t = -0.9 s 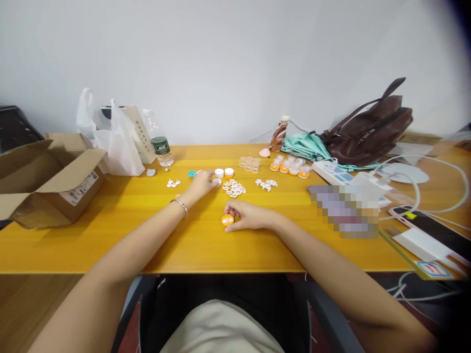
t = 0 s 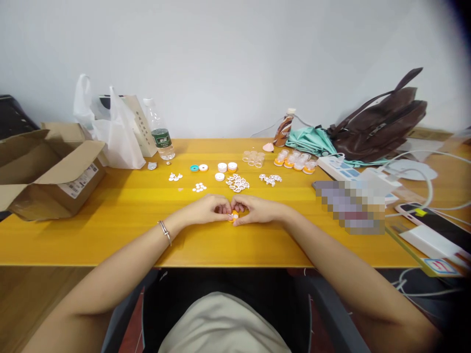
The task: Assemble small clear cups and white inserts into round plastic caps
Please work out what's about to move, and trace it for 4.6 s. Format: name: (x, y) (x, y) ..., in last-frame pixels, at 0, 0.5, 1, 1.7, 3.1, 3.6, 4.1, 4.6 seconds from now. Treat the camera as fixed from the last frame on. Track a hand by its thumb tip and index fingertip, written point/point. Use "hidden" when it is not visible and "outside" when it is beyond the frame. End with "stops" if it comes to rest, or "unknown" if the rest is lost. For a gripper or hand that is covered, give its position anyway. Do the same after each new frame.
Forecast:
left hand: (233, 220)/(230, 217) (232, 221)/(228, 222) (198, 185)/(196, 187) (232, 210)/(234, 211) (239, 220)/(233, 218) (204, 185)/(201, 188) (201, 187)/(199, 189) (234, 219)/(232, 218)

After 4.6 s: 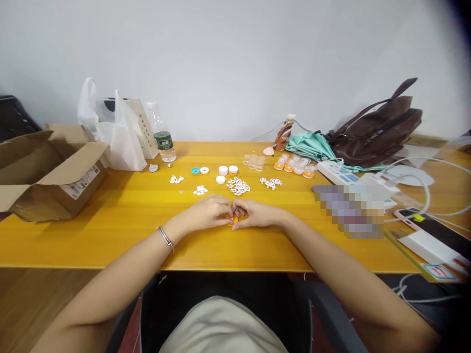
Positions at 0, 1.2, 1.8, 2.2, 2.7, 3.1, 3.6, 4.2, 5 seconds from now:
yellow-orange plastic disc: (234, 221) (235, 219) (235, 220) (234, 219) (231, 219) (230, 220) (232, 222) (232, 223) (215, 191)
left hand: (235, 222)/(233, 221) (233, 219)/(230, 217) (235, 220)/(228, 218) (233, 216)/(231, 215) (180, 190)/(177, 191) (182, 192)/(179, 192) (198, 190)/(194, 193) (233, 231)/(233, 221) (216, 195)/(214, 189)

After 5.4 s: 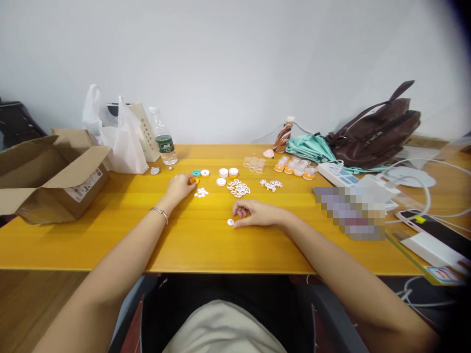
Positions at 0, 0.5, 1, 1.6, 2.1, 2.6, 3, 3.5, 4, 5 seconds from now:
small white round button: (230, 223) (230, 223) (230, 223) (230, 221) (227, 208) (199, 193) (183, 184) hidden hidden hidden
orange round cap: (308, 176) (308, 176) hidden hidden hidden (251, 190) (237, 214) (233, 215) (225, 220) (227, 223)
small clear cup: (311, 171) (311, 171) hidden hidden hidden (255, 182) (239, 205) (234, 207) (229, 215) (231, 217)
white lattice insert: hidden hidden hidden hidden hidden hidden (239, 207) (234, 209) (230, 216) (231, 218)
left hand: (196, 183)/(193, 183) (199, 181)/(197, 178) (227, 211)/(232, 204) (231, 222)/(235, 224) (226, 208)/(228, 210) (187, 181)/(185, 183) (183, 183)/(180, 185) (202, 185)/(199, 183) (237, 235)/(222, 221) (231, 231)/(224, 227)
right hand: (234, 227)/(236, 217) (233, 221)/(236, 215) (291, 165)/(295, 161) (302, 174)/(312, 166) (306, 171)/(312, 163) (253, 184)/(254, 176) (239, 210)/(236, 200) (233, 217)/(234, 205) (226, 228)/(231, 211) (232, 223)/(235, 220)

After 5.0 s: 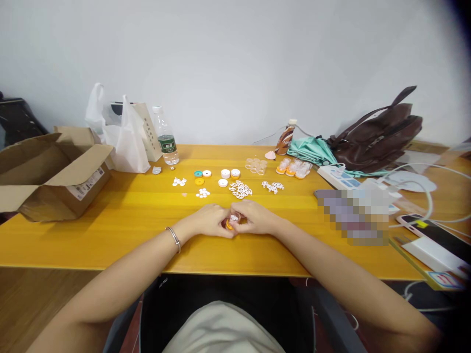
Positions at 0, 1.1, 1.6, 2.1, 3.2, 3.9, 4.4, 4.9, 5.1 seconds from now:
small clear cup: (234, 219) (232, 217) (232, 217) (232, 217) (232, 217) (277, 172) (249, 166) hidden hidden
right hand: (234, 224)/(237, 221) (232, 229)/(229, 212) (231, 226)/(228, 216) (229, 226)/(229, 209) (228, 226)/(228, 212) (278, 168)/(282, 164) (248, 167)/(249, 162) (239, 172)/(240, 175) (236, 226)/(236, 213)

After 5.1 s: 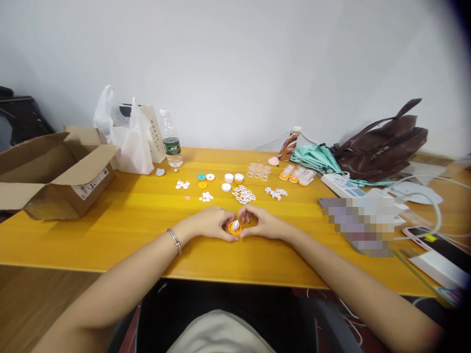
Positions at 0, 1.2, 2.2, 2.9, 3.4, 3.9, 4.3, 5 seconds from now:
white lattice insert: (236, 225) (232, 205) (233, 213) (231, 213) (233, 213) (233, 211) (237, 208) (236, 208)
left hand: (237, 239)/(228, 229) (238, 210)/(237, 205) (235, 219)/(238, 213) (232, 219)/(237, 210) (231, 221)/(231, 216) (232, 216)/(232, 215) (234, 211)/(235, 208) (234, 205)/(233, 207)
right hand: (240, 232)/(239, 219) (238, 243)/(232, 229) (239, 240)/(247, 228) (238, 245)/(240, 226) (235, 211)/(234, 207) (236, 207)/(234, 209) (240, 206)/(237, 207) (237, 207)/(240, 208)

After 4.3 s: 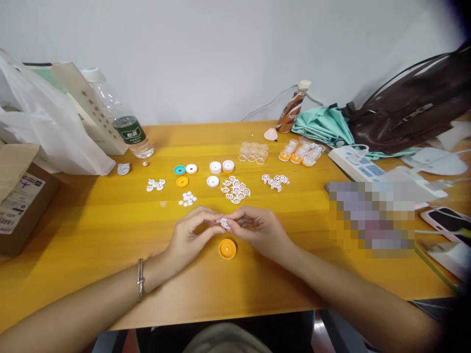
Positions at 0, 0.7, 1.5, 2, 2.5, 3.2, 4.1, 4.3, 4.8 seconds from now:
white lattice insert: (224, 225) (223, 223) (224, 219) (220, 219) (215, 213) (218, 224) (223, 226) (222, 230) (224, 225)
white lattice ring: hidden (228, 224) (232, 219) (230, 222) (241, 187) hidden hidden hidden hidden
left hand: (222, 228)/(222, 223) (221, 219)/(220, 218) (226, 231)/(225, 217) (223, 228)/(223, 223) (216, 218)/(219, 217) (220, 226)/(216, 209) (218, 224)/(218, 240) stops
right hand: (228, 225)/(224, 224) (224, 226)/(229, 223) (225, 225)/(230, 219) (225, 230)/(226, 223) (242, 190)/(237, 185) (224, 232)/(215, 223) (224, 236)/(218, 224) (221, 227)/(222, 228) (226, 219)/(225, 224)

